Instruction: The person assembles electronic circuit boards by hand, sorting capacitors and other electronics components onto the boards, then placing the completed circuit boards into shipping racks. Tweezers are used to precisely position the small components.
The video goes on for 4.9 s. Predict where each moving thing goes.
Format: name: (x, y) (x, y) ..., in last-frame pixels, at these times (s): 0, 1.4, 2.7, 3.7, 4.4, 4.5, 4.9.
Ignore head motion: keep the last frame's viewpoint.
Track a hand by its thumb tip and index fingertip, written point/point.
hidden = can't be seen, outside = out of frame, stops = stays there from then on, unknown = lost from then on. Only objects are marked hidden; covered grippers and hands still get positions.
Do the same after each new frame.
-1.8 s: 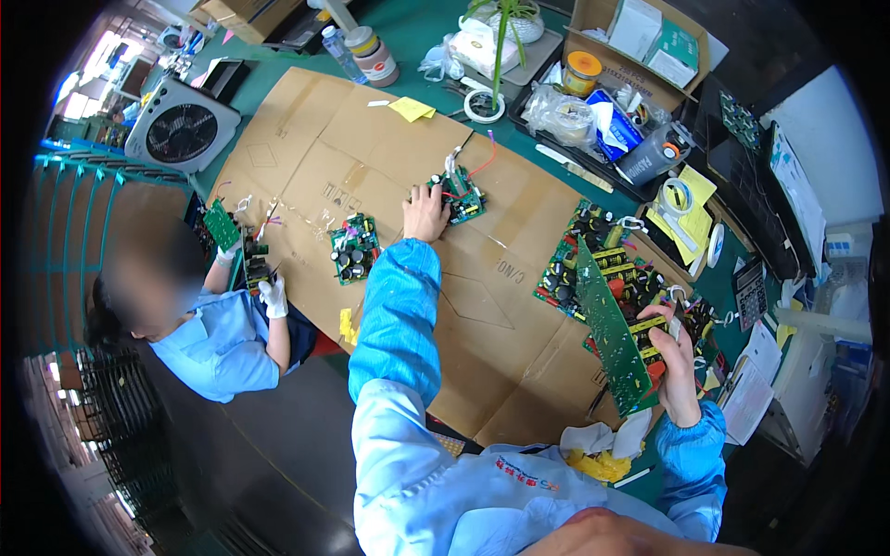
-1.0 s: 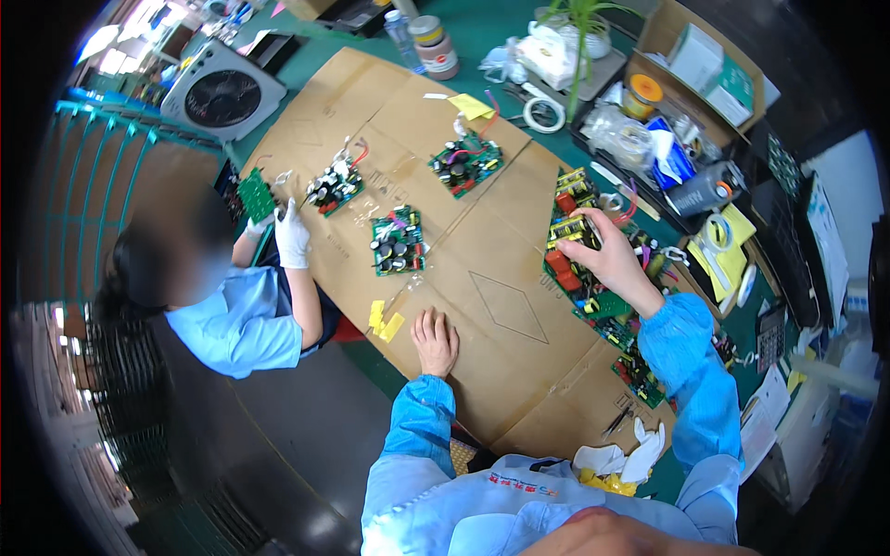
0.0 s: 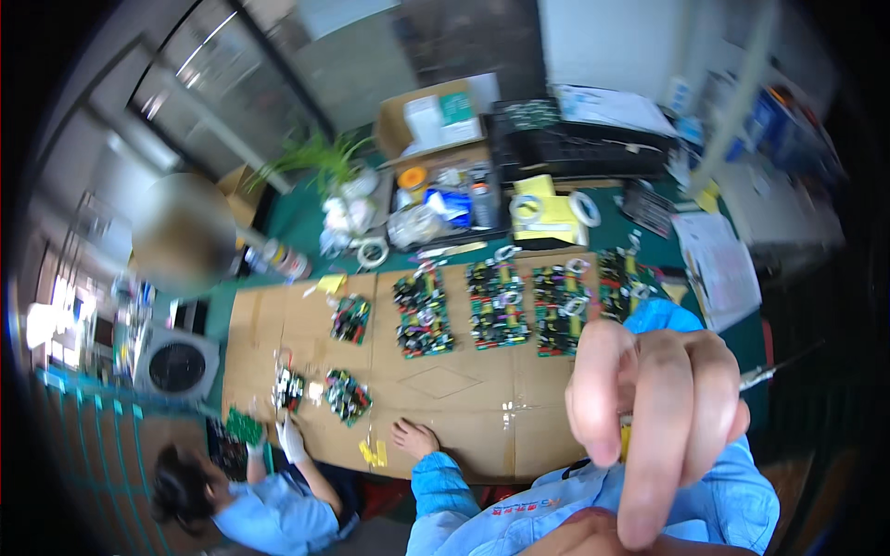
large green circuit board: hidden outside outside (760, 511) (650, 441) (620, 431) (504, 423)
large green circuit board: hidden outside outside outside (716, 448) (694, 431) (628, 360)
white-handled scraper blade: (755, 377) hidden hidden hidden (746, 461) (729, 437) (666, 348)
left hand: (417, 424)/(401, 417) (734, 542)/(738, 548) outside (754, 503)/(752, 501) (636, 448)/(632, 444) (610, 442)/(603, 435) (502, 433)/(495, 428)
right hand: (741, 405)/(676, 471) outside outside outside (736, 457)/(729, 455) (717, 438)/(710, 435) (647, 357)/(641, 355)

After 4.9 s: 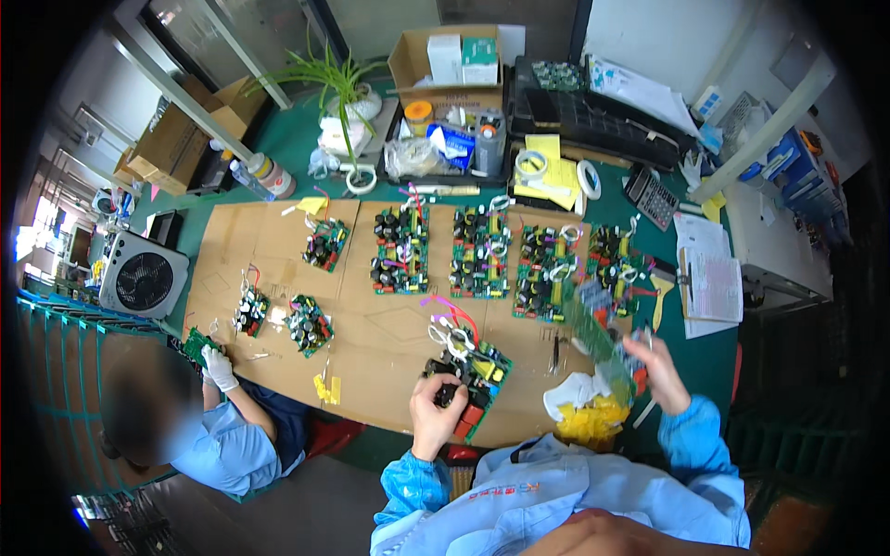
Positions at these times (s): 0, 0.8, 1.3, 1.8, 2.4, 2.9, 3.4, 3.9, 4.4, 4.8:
large green circuit board: (466, 381) (542, 284) stops
large green circuit board: (605, 341) (608, 276) (612, 283) stops
large green circuit board: outside outside outside outside outside outside (674, 423) (632, 470) (588, 469) (451, 384)
white-handled scraper blade: (647, 338) (603, 268) (690, 373) hidden hidden hidden hidden hidden hidden hidden
left hand: (463, 391)/(456, 384) (539, 305)/(539, 287) (524, 279)/(521, 256) (587, 376)/(592, 359) (643, 469)/(656, 461) (626, 477)/(631, 471) (518, 365)/(571, 356) (468, 457)/(517, 424) (469, 447)/(479, 440) (452, 453)/(448, 442)
right hand: (626, 341)/(619, 338) (593, 277)/(607, 268) (637, 372)/(643, 359) outside outside outside (693, 444)/(686, 419) (664, 446)/(650, 421) (599, 440)/(594, 414) (463, 418)/(463, 391)

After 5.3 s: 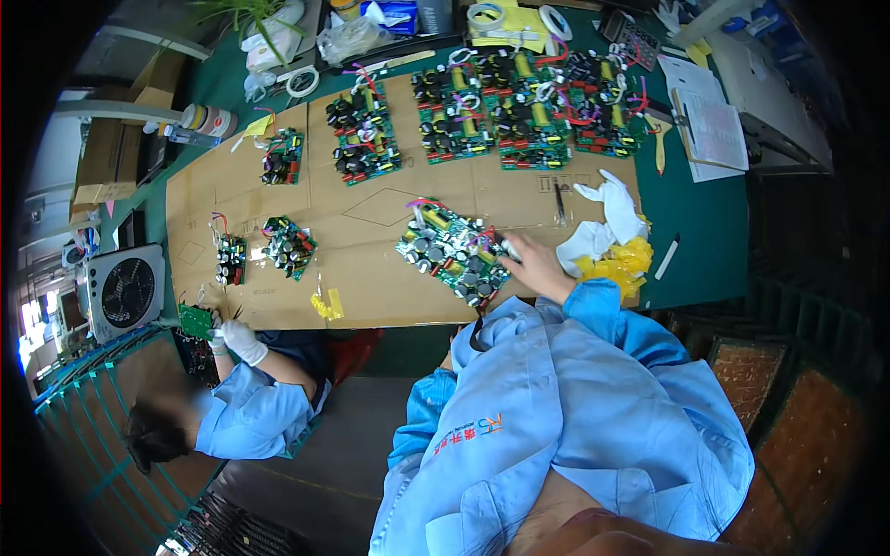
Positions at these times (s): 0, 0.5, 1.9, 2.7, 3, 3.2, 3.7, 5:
white-handled scraper blade: (509, 249) (537, 238) stops
white work glove: (616, 206) (615, 204) (643, 212) (644, 200) stops
white work glove: (584, 246) (584, 246) (584, 246) (595, 229) (588, 189) (599, 213) (614, 237) (589, 218)
left hand: (488, 325)/(484, 317) (527, 298)/(516, 301) (585, 289)/(582, 282) (581, 216)/(577, 208) (584, 204)/(585, 197) (585, 223)/(585, 218) (606, 233)/(594, 234) (617, 268)/(610, 263)
right hand: (501, 262)/(501, 241) (627, 228)/(634, 226) (668, 229)/(661, 216) (591, 271)/(587, 265) (624, 242)/(606, 239) (619, 231)/(615, 224) (623, 244)/(626, 239) (615, 208)/(586, 194)

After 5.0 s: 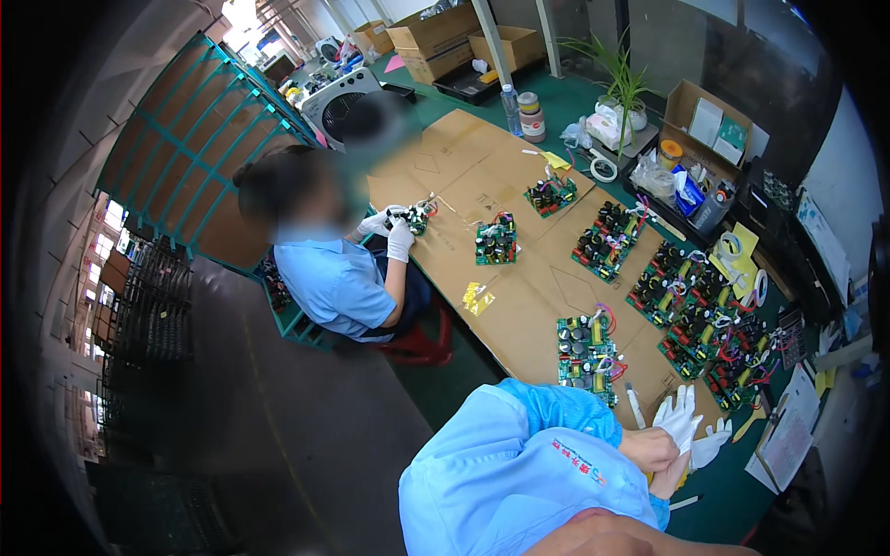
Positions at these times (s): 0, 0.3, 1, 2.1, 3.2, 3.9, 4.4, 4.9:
white work glove: (677, 420) (676, 419) (666, 415) (607, 372) (572, 365) (558, 364) (576, 373) (627, 402)
red plastic stool with woven seat pad: hidden hidden (441, 462) hidden (486, 456) (502, 454) (501, 430) hidden
left hand: (664, 464)/(662, 459) (662, 459)/(658, 452) (669, 387)/(664, 395) (617, 432)/(611, 427) (479, 468)/(460, 467) (499, 468)/(489, 479) (503, 448)/(501, 449) (473, 426)/(470, 425)
right hand: (694, 431)/(686, 409) (687, 412)/(684, 393) (698, 366)/(682, 358) (618, 340)/(626, 315) (574, 373)/(570, 362) (567, 369)/(563, 350) (577, 375)/(571, 363) (621, 375)/(633, 354)

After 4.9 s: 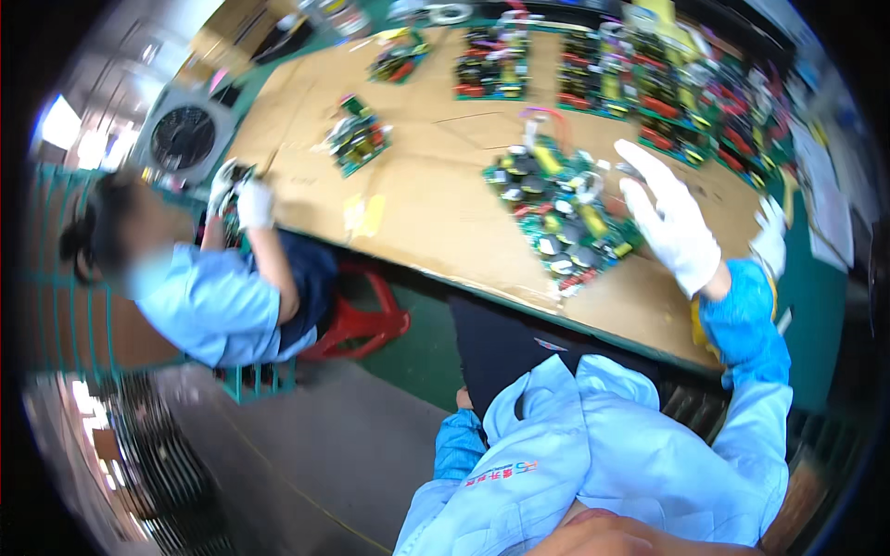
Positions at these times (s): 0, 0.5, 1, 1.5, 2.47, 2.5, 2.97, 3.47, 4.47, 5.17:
large green circuit board: (560, 215) (560, 215) (559, 211) (551, 225) (510, 195) (511, 197) (566, 238) (572, 246) (563, 250) (564, 252)
white-handled scraper blade: hidden (647, 221) (648, 202) (669, 210) (712, 260) (704, 263) (568, 304) (546, 324) (614, 270) (617, 276)
white work glove: (670, 220) (683, 253) (676, 240) (701, 248) (723, 322) (720, 322) (615, 330) (595, 344) (651, 306) (652, 315)
left hand: (478, 386)/(474, 386) (431, 339)/(433, 333) (628, 262)/(628, 229) (620, 284)/(631, 267) (476, 223)/(496, 213) (456, 220)/(484, 210) (499, 264)/(525, 251) (509, 271)/(533, 259) (505, 285)/(526, 263) (515, 293)/(533, 271)
right hand: (628, 191)/(622, 149) (660, 233)/(658, 206) (661, 223)/(657, 197) (670, 223)/(669, 218) (716, 288)/(708, 258) (714, 287)/(706, 256) (574, 322)/(568, 290) (549, 337)/(531, 301) (618, 285)/(611, 254) (616, 287)/(612, 258)

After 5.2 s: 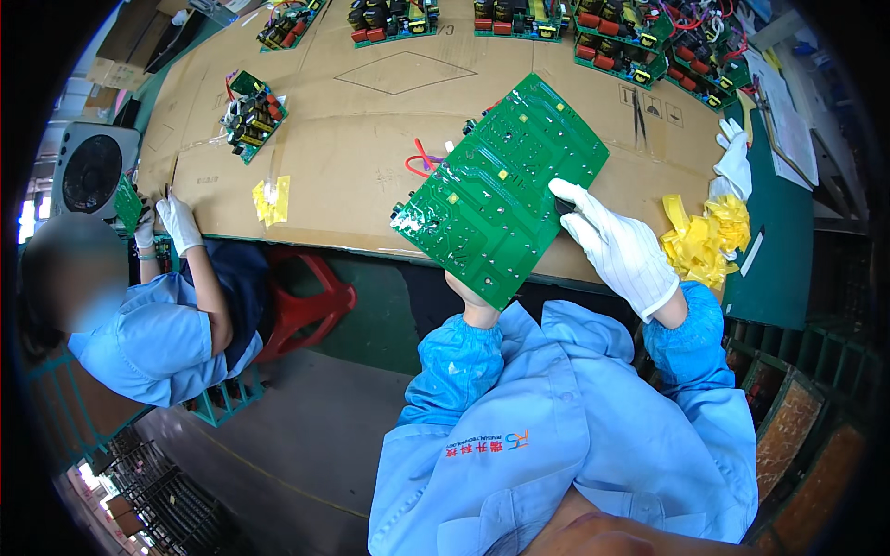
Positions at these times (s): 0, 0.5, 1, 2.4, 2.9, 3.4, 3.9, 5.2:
white-handled scraper blade: (569, 208) (568, 207) (598, 174) (473, 210) hidden hidden hidden hidden
white work glove: (620, 250) (620, 250) (640, 227) (548, 237) (608, 163) (600, 166) (636, 159) (621, 162)
left hand: (452, 247)/(469, 218) (451, 246)/(472, 217) (443, 249)/(469, 215) (446, 245)/(470, 217) (438, 244)/(469, 216) (434, 250)/(462, 227) stops
right hand: (572, 223)/(562, 190) (572, 225)/(561, 190) (610, 195)/(588, 172) (488, 231)/(473, 212) (548, 133)/(536, 110) (542, 147)/(527, 122) (592, 120)/(576, 103) (579, 126)/(569, 111)

